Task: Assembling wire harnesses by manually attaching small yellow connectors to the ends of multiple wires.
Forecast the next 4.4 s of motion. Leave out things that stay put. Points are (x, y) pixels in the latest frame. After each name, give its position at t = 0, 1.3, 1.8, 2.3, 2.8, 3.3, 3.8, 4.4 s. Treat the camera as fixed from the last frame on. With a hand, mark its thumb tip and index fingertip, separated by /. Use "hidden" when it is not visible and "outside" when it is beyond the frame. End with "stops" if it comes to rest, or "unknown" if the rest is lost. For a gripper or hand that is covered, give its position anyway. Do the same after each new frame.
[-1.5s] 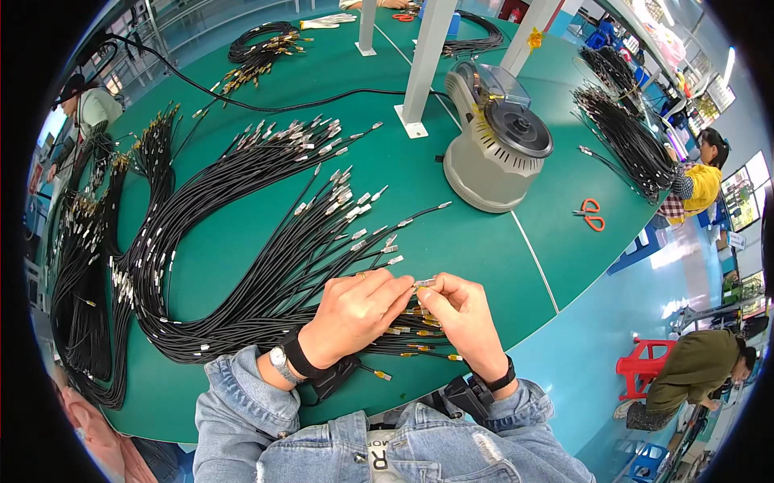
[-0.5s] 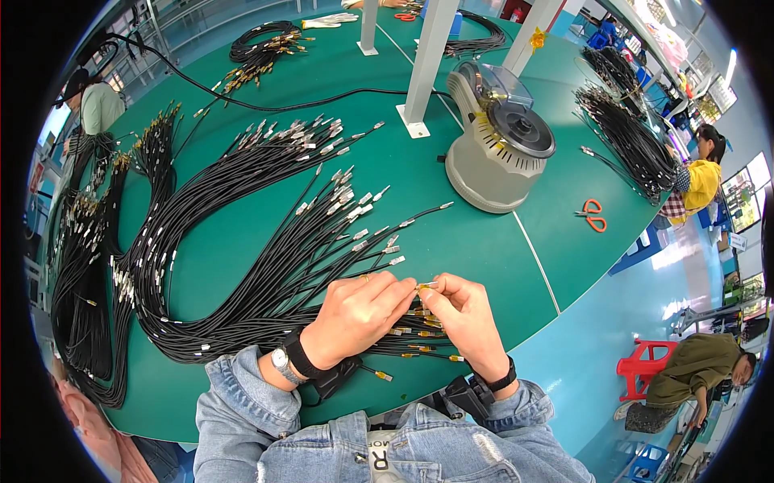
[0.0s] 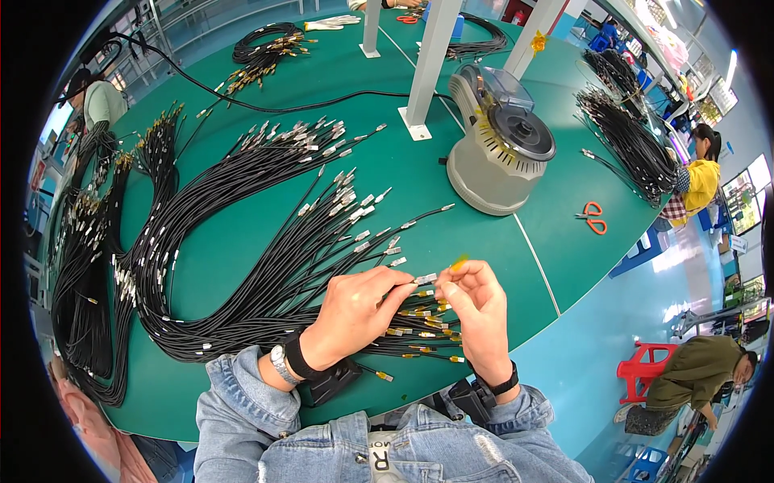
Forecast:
piece of yellow tape: (460, 263) (455, 257) (458, 257) (458, 254) (458, 252) (464, 256) (422, 289) (423, 290)

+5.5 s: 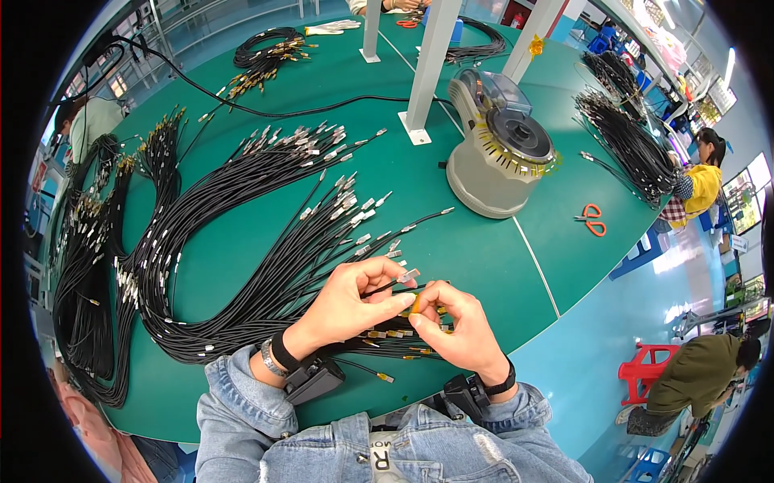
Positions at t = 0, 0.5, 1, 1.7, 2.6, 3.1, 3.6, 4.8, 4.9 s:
black cable with silver connector: (406, 277) (404, 278) (400, 271) (412, 269) (421, 281) stops
piece of yellow tape: (415, 305) (415, 303) (417, 294) (431, 287) (419, 288) (419, 287) (420, 286) stops
left hand: (409, 301)/(410, 286) (409, 294)/(402, 293) (406, 293)/(397, 287) (404, 284)/(402, 275) (406, 291)/(409, 281) (407, 292)/(408, 283) unknown
right hand: (411, 321)/(419, 315) (414, 316)/(419, 304) (416, 309)/(419, 277) (432, 296)/(434, 292) (423, 292)/(422, 293) unknown

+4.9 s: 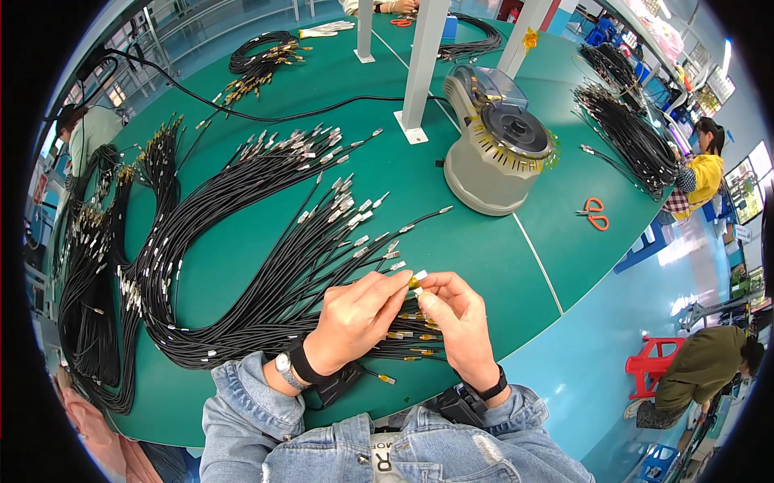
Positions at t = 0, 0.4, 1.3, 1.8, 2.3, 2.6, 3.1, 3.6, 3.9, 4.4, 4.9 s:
black cable with silver connector: (417, 278) (417, 277) (415, 275) (413, 278) (414, 277) (414, 280) (410, 290) (405, 307) (421, 311) (422, 310) hidden
piece of yellow tape: (414, 283) (415, 282) (411, 279) (411, 281) (412, 281) (412, 284) (409, 291) (406, 308) (424, 311) (423, 310) hidden
piece of yellow tape: hidden hidden hidden hidden hidden hidden hidden hidden hidden (551, 135) (559, 105)
left hand: (400, 290)/(407, 273) (401, 291)/(406, 273) (397, 289)/(390, 284) (402, 288)/(397, 287) (401, 289)/(400, 292) (399, 285)/(400, 296) (398, 289)/(398, 311) (396, 312)/(394, 329) (410, 311)/(410, 316) (414, 338)/(417, 329) (366, 272)/(364, 258)

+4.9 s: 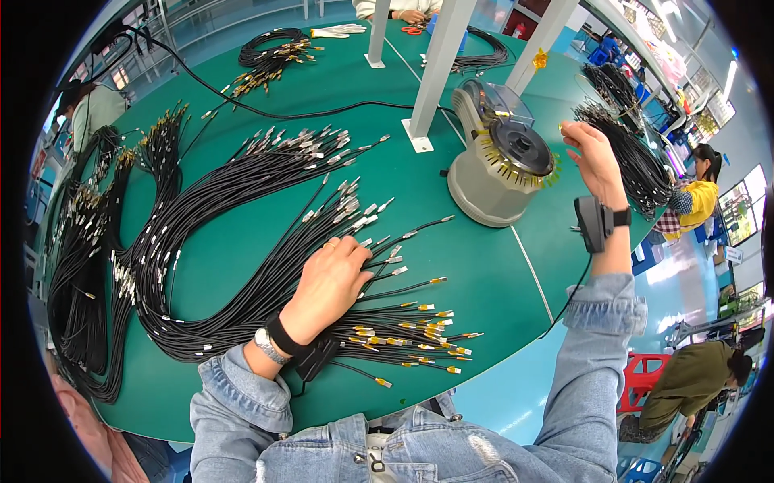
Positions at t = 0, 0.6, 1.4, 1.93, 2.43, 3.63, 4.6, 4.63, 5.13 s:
piece of yellow tape: (564, 126) (459, 271) (434, 280) (398, 289) (393, 281) (392, 279) (387, 277) stops
left hand: (368, 275)/(368, 260) (373, 282)/(372, 273) (368, 280)/(368, 274) (379, 284)/(373, 279) (374, 287)/(370, 284) (370, 291)/(383, 267) (371, 286)/(378, 269) (372, 285)/(377, 270) (372, 284)/(372, 276)
right hand: (565, 127)/(560, 131) (470, 280)/(458, 272) (438, 289)/(435, 283) (402, 297)/(401, 290) (396, 291)/(395, 283) (396, 289)/(394, 280) (393, 290)/(392, 287) stops

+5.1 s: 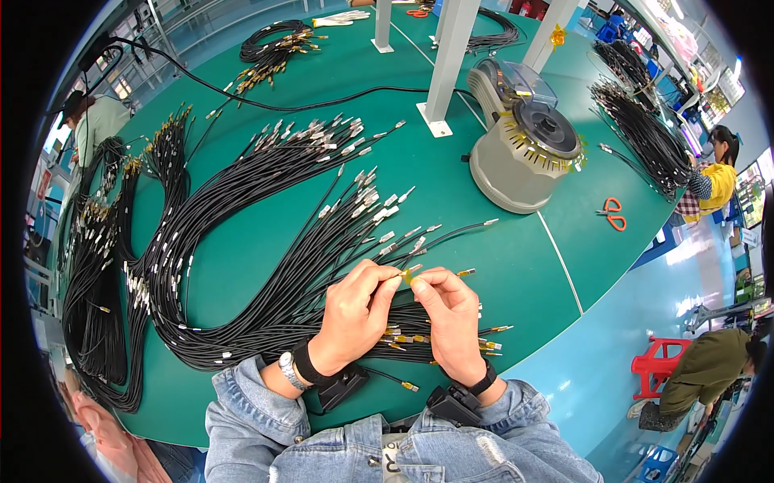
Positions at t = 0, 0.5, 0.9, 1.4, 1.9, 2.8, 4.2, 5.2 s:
black cable with silver connector: (412, 270) (414, 274) (412, 277) (414, 277) (409, 290) hidden hidden hidden
piece of yellow tape: hidden hidden hidden hidden hidden (576, 140) (388, 276) (388, 272)
left hand: (395, 281)/(394, 274) (397, 286)/(398, 276) (397, 286)/(396, 283) (399, 284)/(402, 292) (396, 293)/(401, 311) (401, 298)/(401, 285) (377, 288)/(372, 281) (376, 288)/(373, 279)
right hand: (416, 286)/(415, 283) (416, 290)/(417, 284) (414, 288)/(414, 285) (415, 285)/(414, 283) (414, 291)/(410, 288) (580, 134)/(576, 136) (393, 288)/(395, 283) (393, 286)/(392, 279)

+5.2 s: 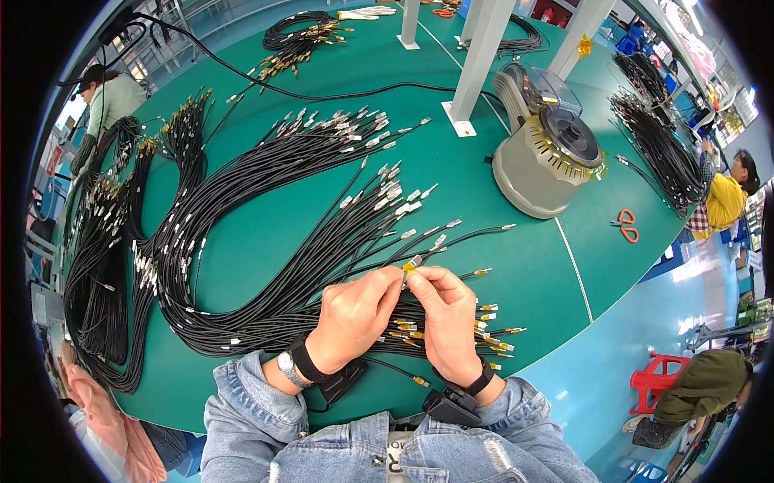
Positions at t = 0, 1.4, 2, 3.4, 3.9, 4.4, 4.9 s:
black cable with silver connector: (414, 262) (408, 263) (412, 268) (401, 293) (417, 306) hidden hidden
piece of yellow tape: (409, 267) (404, 268) (407, 272) (399, 295) (420, 306) hidden hidden
left hand: (395, 282)/(394, 273) (393, 277)/(399, 265) (396, 281)/(397, 275) (393, 294)/(389, 318) (408, 305)/(403, 300) (403, 301)/(400, 290) (391, 262)/(387, 252)
right hand: (413, 281)/(412, 274) (408, 283)/(407, 274) (411, 281)/(409, 280) (400, 299)/(395, 293) (530, 233)/(522, 222) (604, 147)/(602, 154) (620, 156)/(612, 160)

